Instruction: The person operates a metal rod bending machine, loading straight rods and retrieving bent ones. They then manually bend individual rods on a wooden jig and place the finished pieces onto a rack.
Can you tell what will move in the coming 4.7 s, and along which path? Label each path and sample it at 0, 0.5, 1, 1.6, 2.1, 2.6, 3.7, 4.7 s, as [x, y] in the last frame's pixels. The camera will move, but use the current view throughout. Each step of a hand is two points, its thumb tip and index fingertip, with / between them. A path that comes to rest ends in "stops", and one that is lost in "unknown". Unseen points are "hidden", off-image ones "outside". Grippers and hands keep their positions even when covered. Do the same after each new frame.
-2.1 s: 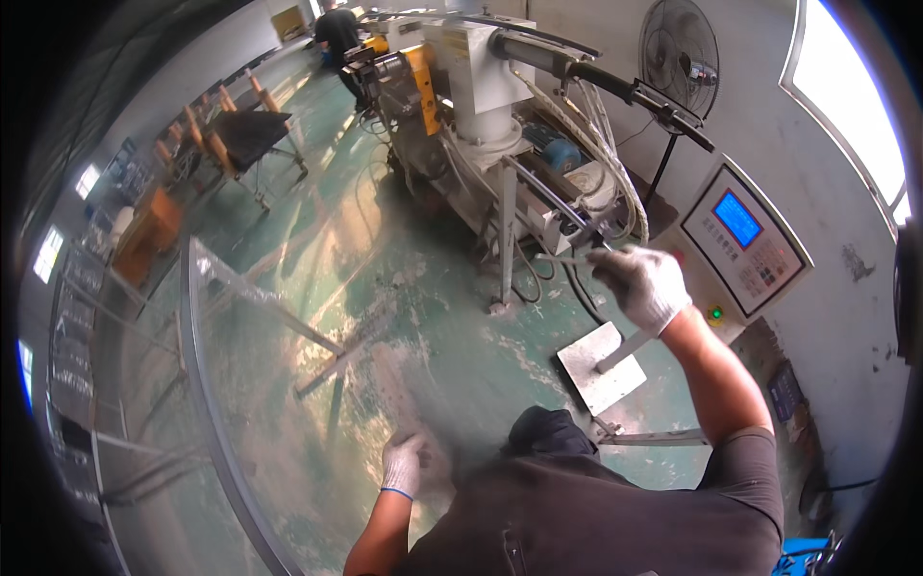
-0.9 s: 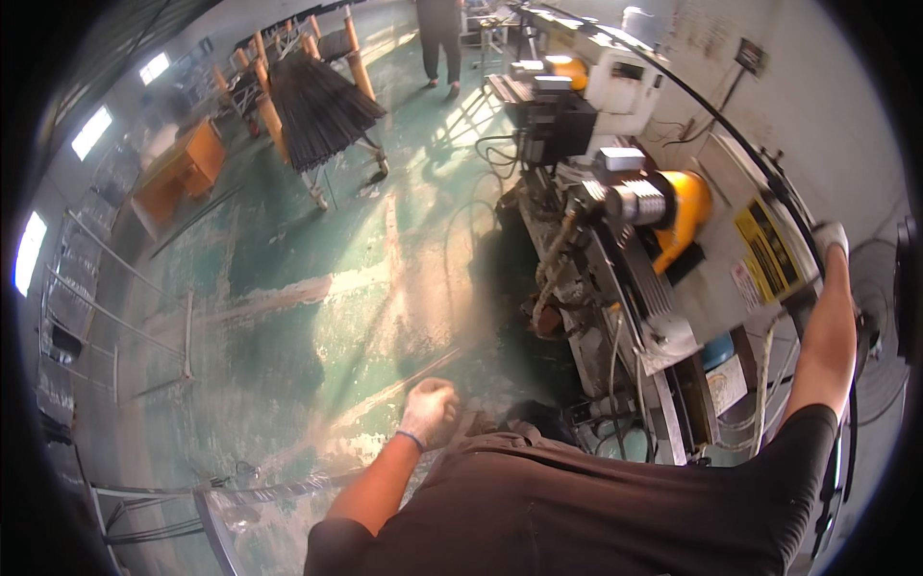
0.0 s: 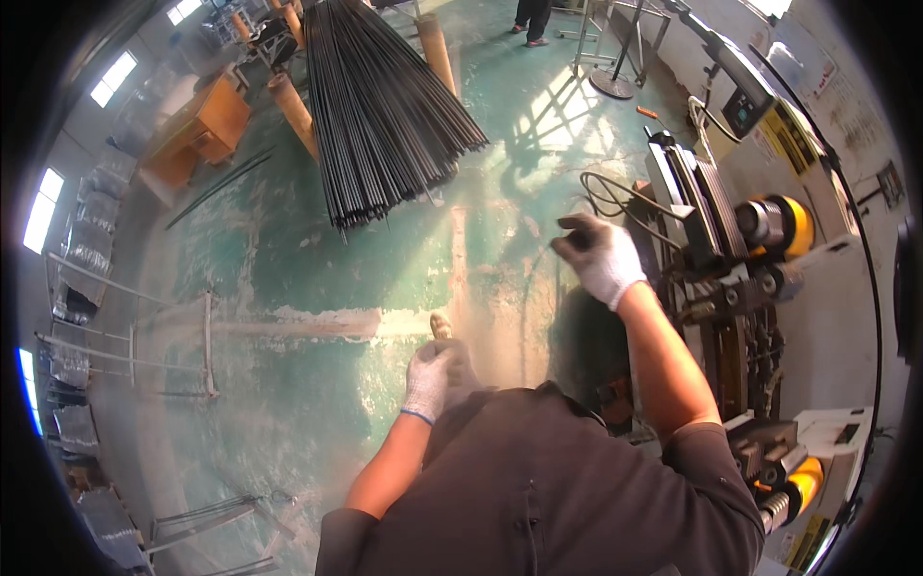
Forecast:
bundle of dark metal rods: hidden hidden hidden hidden hidden hidden [406, 132] [453, 152]
left hand: [454, 350]/[457, 348] [364, 216]/[366, 216] [352, 258]/[358, 262] [362, 205]/[367, 207] [353, 226]/[361, 233] [372, 212]/[376, 216] [372, 212]/[377, 216] [417, 157]/[420, 164]
right hand: [558, 243]/[567, 226] [389, 189]/[403, 181] [370, 196]/[382, 195] [378, 194]/[385, 196] [383, 187]/[402, 187] [407, 176]/[413, 177] [423, 168]/[428, 171] [488, 218]/[509, 229]

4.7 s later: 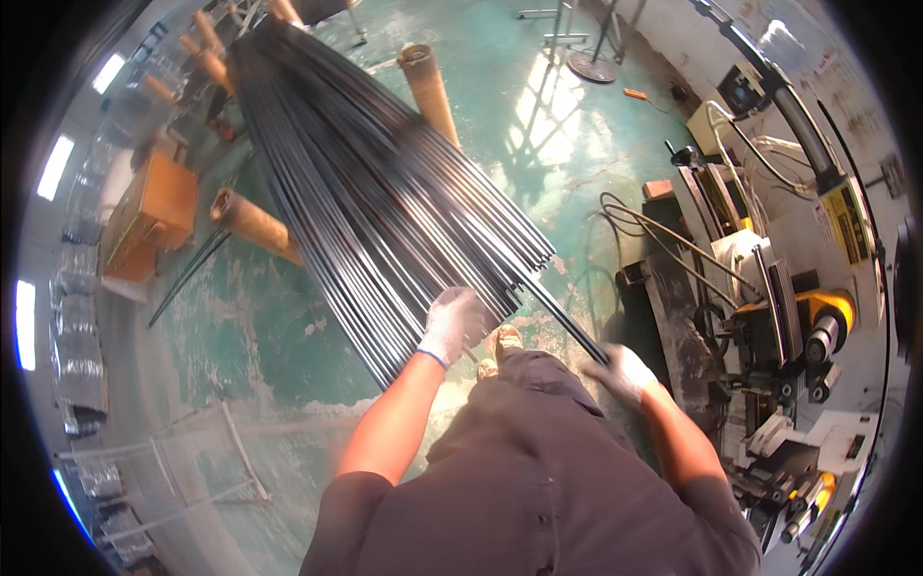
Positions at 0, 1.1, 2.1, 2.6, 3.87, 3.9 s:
bundle of dark metal rods: [512, 271] [694, 496] [776, 397] [780, 383] [772, 415] [774, 404]
left hand: [470, 291]/[473, 294] [702, 359]/[704, 345] [752, 206]/[752, 220] [706, 141]/[711, 150] [727, 180]/[729, 192] [729, 183]/[732, 198]
right hand: [586, 371]/[601, 367] [689, 556]/[696, 546] [782, 460]/[779, 455] [800, 455]/[791, 451] [794, 434]/[781, 433] [793, 434]/[780, 432]

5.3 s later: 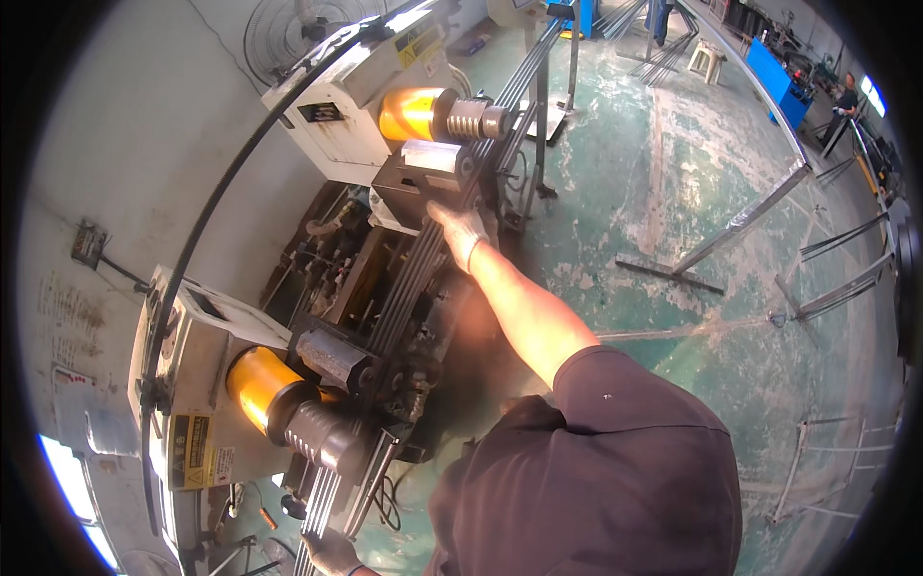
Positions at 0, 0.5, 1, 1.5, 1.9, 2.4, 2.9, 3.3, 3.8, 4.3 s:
bundle of dark metal rods: [408, 288] [388, 365] [360, 421] [360, 454] [354, 474] [346, 481] [342, 490] [384, 434] [402, 278] [402, 278]
left hand: [300, 534]/[307, 529] [320, 544]/[320, 532] outside outside outside outside outside outside [386, 566]/[391, 555] [431, 503]/[429, 496]
right hand: [432, 202]/[429, 212] [430, 222]/[444, 244] [476, 238]/[470, 244] [521, 375]/[518, 385] [506, 372]/[504, 386] [481, 402]/[486, 413] [489, 399]/[493, 406] [504, 426]/[506, 415] [515, 409]/[527, 414] [524, 345]/[534, 352]

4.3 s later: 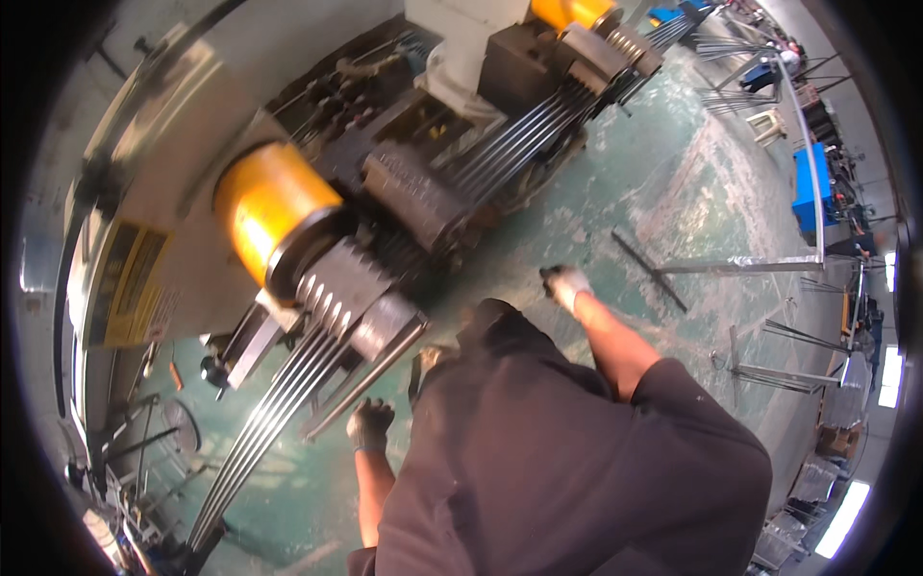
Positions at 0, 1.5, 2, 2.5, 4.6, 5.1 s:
bundle of dark metal rods: [498, 163] [498, 163] [498, 163] [498, 163] [597, 160] [588, 152]
left hand: [374, 402]/[373, 393] [408, 404]/[405, 404] [267, 458]/[260, 442] [150, 459]/[163, 465] unknown
right hand: [542, 270]/[545, 281] [605, 281]/[607, 292] [665, 99]/[665, 96] [651, 31]/[659, 14] unknown

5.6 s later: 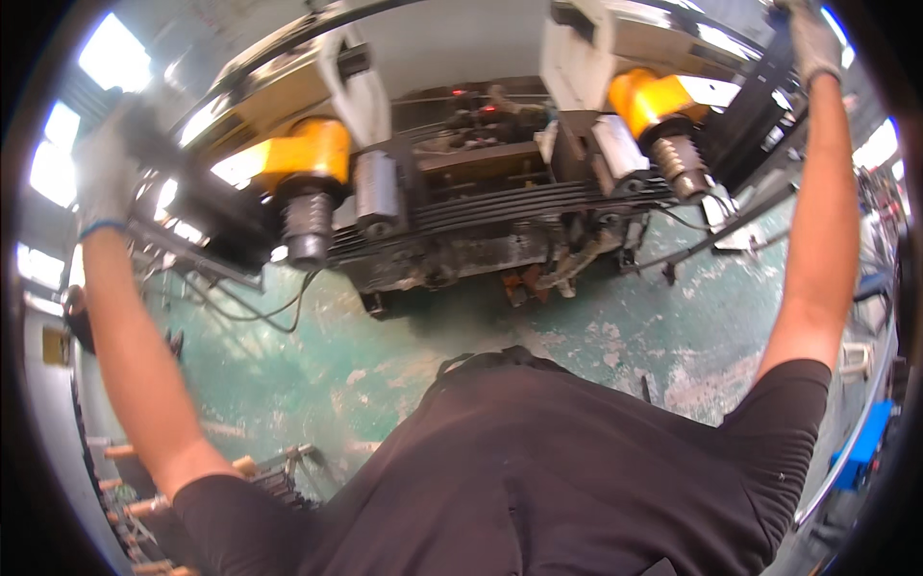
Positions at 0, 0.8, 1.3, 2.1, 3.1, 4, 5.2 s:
bundle of dark metal rods: [498, 206] [491, 212] [508, 299] [460, 572] outside outside outside
left hand: [138, 118]/[134, 107] [153, 118]/[151, 130] [93, 279]/[85, 273] outside outside outside outside

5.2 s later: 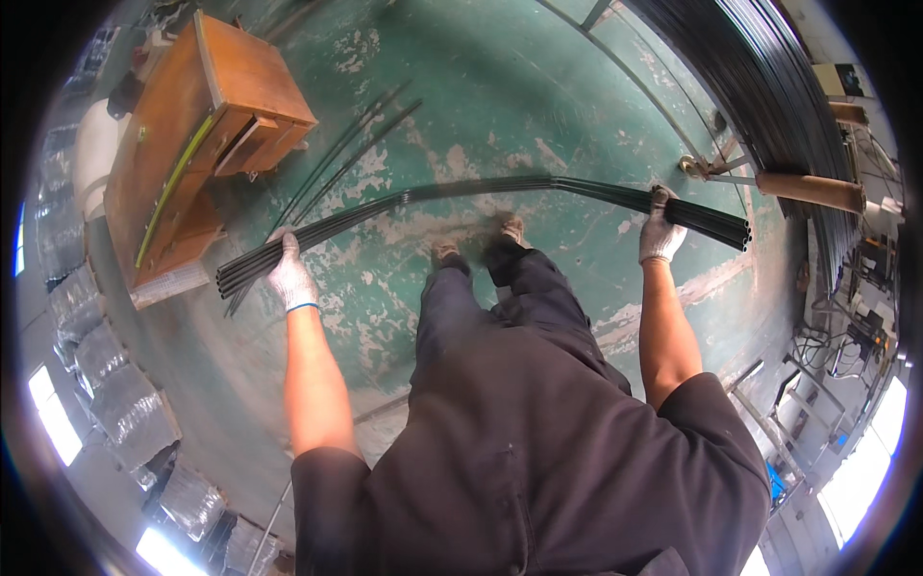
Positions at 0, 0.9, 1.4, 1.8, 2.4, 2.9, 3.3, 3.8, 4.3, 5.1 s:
bundle of dark metal rods: [476, 186] [509, 212] [516, 219] [451, 224] [441, 230] [433, 231] [464, 211] [469, 208] [463, 208] [449, 220]
single bent dark metal rod: hidden hidden hidden hidden hidden [433, 230] [464, 209] [468, 202] [507, 171] [414, 147]
left hand: [288, 235]/[286, 229] [249, 242]/[251, 233] [253, 239]/[251, 236] [264, 238]/[260, 236] [266, 236]/[261, 231] [265, 236]/[261, 233] [260, 233]/[254, 230] [259, 237]/[254, 234] [261, 243]/[256, 242] [268, 249]/[264, 245]
right hand: [657, 190]/[656, 188] [685, 203]/[687, 199] [685, 205]/[688, 200] [693, 203]/[697, 195] [696, 200]/[699, 190] [747, 208]/[747, 199] [738, 165]/[736, 150] [725, 94]/[719, 88] [761, 36]/[761, 37] [395, 90]/[408, 83]

